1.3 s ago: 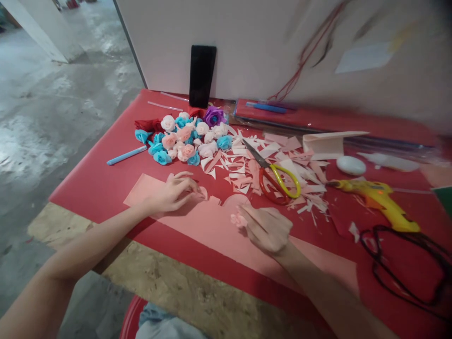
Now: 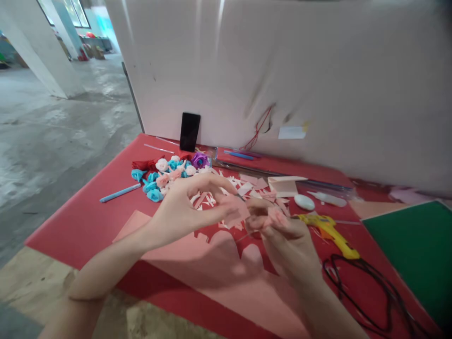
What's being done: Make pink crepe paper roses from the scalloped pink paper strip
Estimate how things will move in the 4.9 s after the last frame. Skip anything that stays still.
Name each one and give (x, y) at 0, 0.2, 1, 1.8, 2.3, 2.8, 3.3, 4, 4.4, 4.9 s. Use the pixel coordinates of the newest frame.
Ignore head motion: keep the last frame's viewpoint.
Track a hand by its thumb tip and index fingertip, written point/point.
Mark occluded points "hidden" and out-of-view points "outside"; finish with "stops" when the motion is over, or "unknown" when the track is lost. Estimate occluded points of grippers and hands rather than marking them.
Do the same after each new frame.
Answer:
pink crepe paper rose: (277, 218) (273, 239) (274, 241) (268, 226) (266, 225) (265, 224) (273, 210) (268, 212) (268, 215) (264, 217)
pink crepe paper petal: (232, 208) (239, 216) (262, 233) (261, 218) (258, 217) (255, 221) (258, 208) (256, 218) (257, 220) (253, 217)
left hand: (233, 206)/(234, 200) (243, 208)/(244, 198) (259, 221)/(265, 225) (263, 227)/(265, 238) (265, 224)/(260, 233) (266, 226)/(263, 233) (254, 213)/(267, 219) (261, 219)/(262, 218) (268, 220)/(259, 227) (263, 219)/(254, 232)
right hand: (258, 224)/(247, 228) (256, 233)/(242, 234) (264, 237)/(247, 229) (258, 223)/(250, 235) (259, 222)/(251, 232) (261, 219)/(252, 217) (257, 216)/(260, 216) (254, 221)/(256, 216) (249, 224)/(253, 225) (248, 227)/(253, 219)

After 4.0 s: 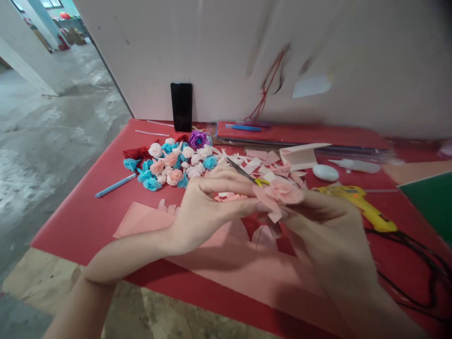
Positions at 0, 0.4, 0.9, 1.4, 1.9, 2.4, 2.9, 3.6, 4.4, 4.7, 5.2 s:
pink crepe paper rose: (284, 193) (284, 196) (279, 199) (299, 217) (312, 236) (295, 247) (278, 235) (266, 211) (270, 199) (268, 201) (254, 203)
pink crepe paper petal: (267, 202) (268, 204) (262, 201) (277, 212) (291, 225) (278, 232) (265, 226) hidden hidden hidden hidden
left hand: (274, 203)/(276, 202) (285, 204)/(271, 214) (278, 203)/(265, 221) (291, 216)/(275, 227) (279, 214)/(324, 241) (301, 266)/(310, 247) (299, 260)/(295, 246) (283, 211)/(275, 215) (280, 215)/(275, 179) (279, 214)/(276, 180) (257, 218)/(276, 181)
right hand: (264, 205)/(266, 199) (258, 209)/(263, 211) (256, 213)/(262, 204) (266, 209)/(265, 218) (286, 220)/(284, 215) (284, 216)/(275, 213) unknown

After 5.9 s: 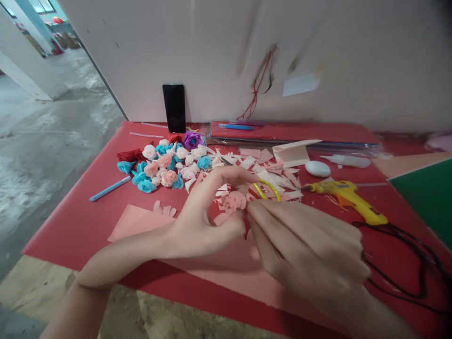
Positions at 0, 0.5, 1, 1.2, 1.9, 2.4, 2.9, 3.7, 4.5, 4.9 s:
pink crepe paper rose: (234, 202) (248, 193) (249, 195) (252, 199) (264, 186) (252, 202) (248, 209) (259, 217) (311, 243) (300, 245)
left hand: (237, 212)/(259, 186) (260, 207)/(257, 172) (257, 200)/(248, 168) (261, 207)/(245, 166) (259, 205)/(246, 165) (260, 213)/(254, 174) (257, 223)/(262, 184) (245, 197)/(270, 202) (271, 225)/(285, 239) (276, 232)/(281, 244)
right hand: (261, 209)/(238, 208) (261, 196)/(252, 208) (262, 197)/(249, 205) (262, 200)/(247, 211) (261, 189)/(264, 217) (262, 194)/(248, 211) (262, 212)/(238, 214) (269, 201)/(247, 209) (294, 215)/(260, 218) (281, 226)/(256, 218)

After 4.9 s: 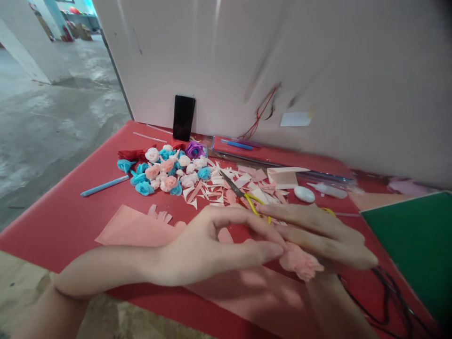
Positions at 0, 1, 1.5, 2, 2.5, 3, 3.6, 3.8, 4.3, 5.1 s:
pink crepe paper rose: (301, 263) (285, 247) (279, 262) (277, 266) (277, 262) (275, 241) (277, 193) (264, 194) (257, 195) (260, 203)
left hand: (281, 249)/(286, 260) (271, 229)/(279, 244) (281, 248)/(272, 256) (278, 253)/(267, 261) (275, 237)/(274, 256) (259, 221)/(266, 230) (257, 204)/(266, 206) (256, 203)/(260, 205) (251, 200)/(255, 200) (266, 206)/(260, 224)
right hand: (283, 243)/(259, 233) (270, 223)/(270, 218) unknown

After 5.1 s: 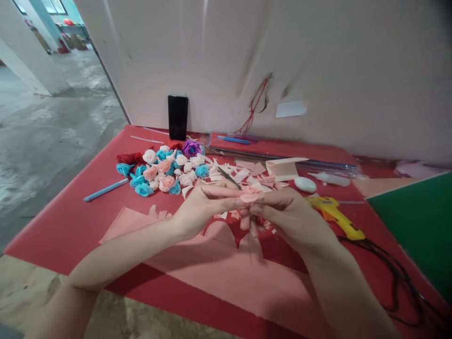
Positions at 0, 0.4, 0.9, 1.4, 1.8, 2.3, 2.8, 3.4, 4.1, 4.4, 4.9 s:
pink crepe paper rose: (251, 195) (249, 200) (247, 194) (258, 197) (259, 206) (234, 211) (219, 273) stops
left hand: (255, 197)/(251, 215) (254, 202)/(253, 210) (249, 199)/(247, 194) (252, 207)/(249, 201) (256, 214)/(250, 203) (210, 198)/(214, 206) (183, 227)/(187, 226) (181, 227)/(184, 225) (180, 228)/(185, 225) (184, 229)/(187, 228) (177, 221)/(178, 224)
right hand: (243, 210)/(245, 220) (241, 209)/(239, 219) (240, 203)/(230, 213) (247, 201)/(243, 224) (244, 209)/(232, 215) (237, 216)/(233, 234) (222, 274)/(228, 283) (219, 272)/(228, 284) stops

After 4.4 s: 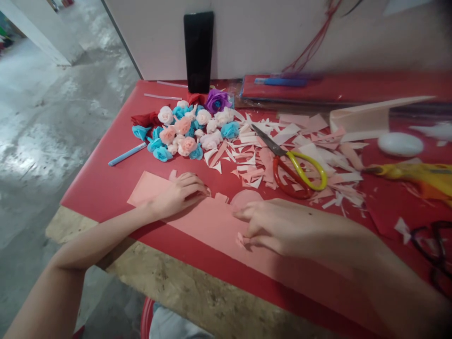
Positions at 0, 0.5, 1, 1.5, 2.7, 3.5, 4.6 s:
pink crepe paper rose: (244, 241) (243, 241) (243, 241) (241, 237) (216, 219) (217, 209) (280, 209)
pink crepe paper petal: (206, 191) (198, 186) (198, 180) (197, 182) (198, 188) (198, 188) (216, 183)
left hand: (206, 196)/(209, 195) (199, 188)/(200, 190) (192, 176)/(197, 168) (192, 177)/(199, 173) (191, 181)/(197, 183) (191, 181)/(196, 183) (205, 174)/(209, 175)
right hand: (245, 239)/(253, 249) (243, 239)/(254, 250) (245, 238)/(249, 243) (241, 234)/(252, 249) (219, 212)/(223, 226) (220, 205)/(222, 219) (262, 196)/(250, 218)

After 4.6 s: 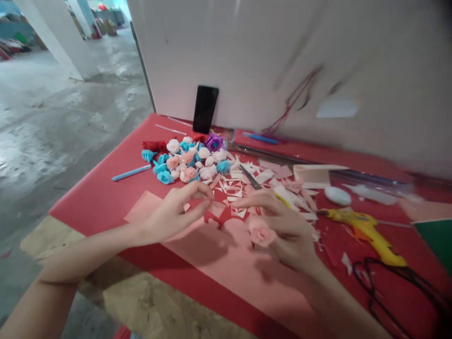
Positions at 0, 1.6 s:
pink crepe paper rose: (261, 233) (293, 245)
pink crepe paper petal: (216, 208) (281, 218)
left hand: (208, 200)/(211, 201) (278, 217)/(280, 224)
right hand: (250, 222)/(240, 239) (269, 233)/(250, 230)

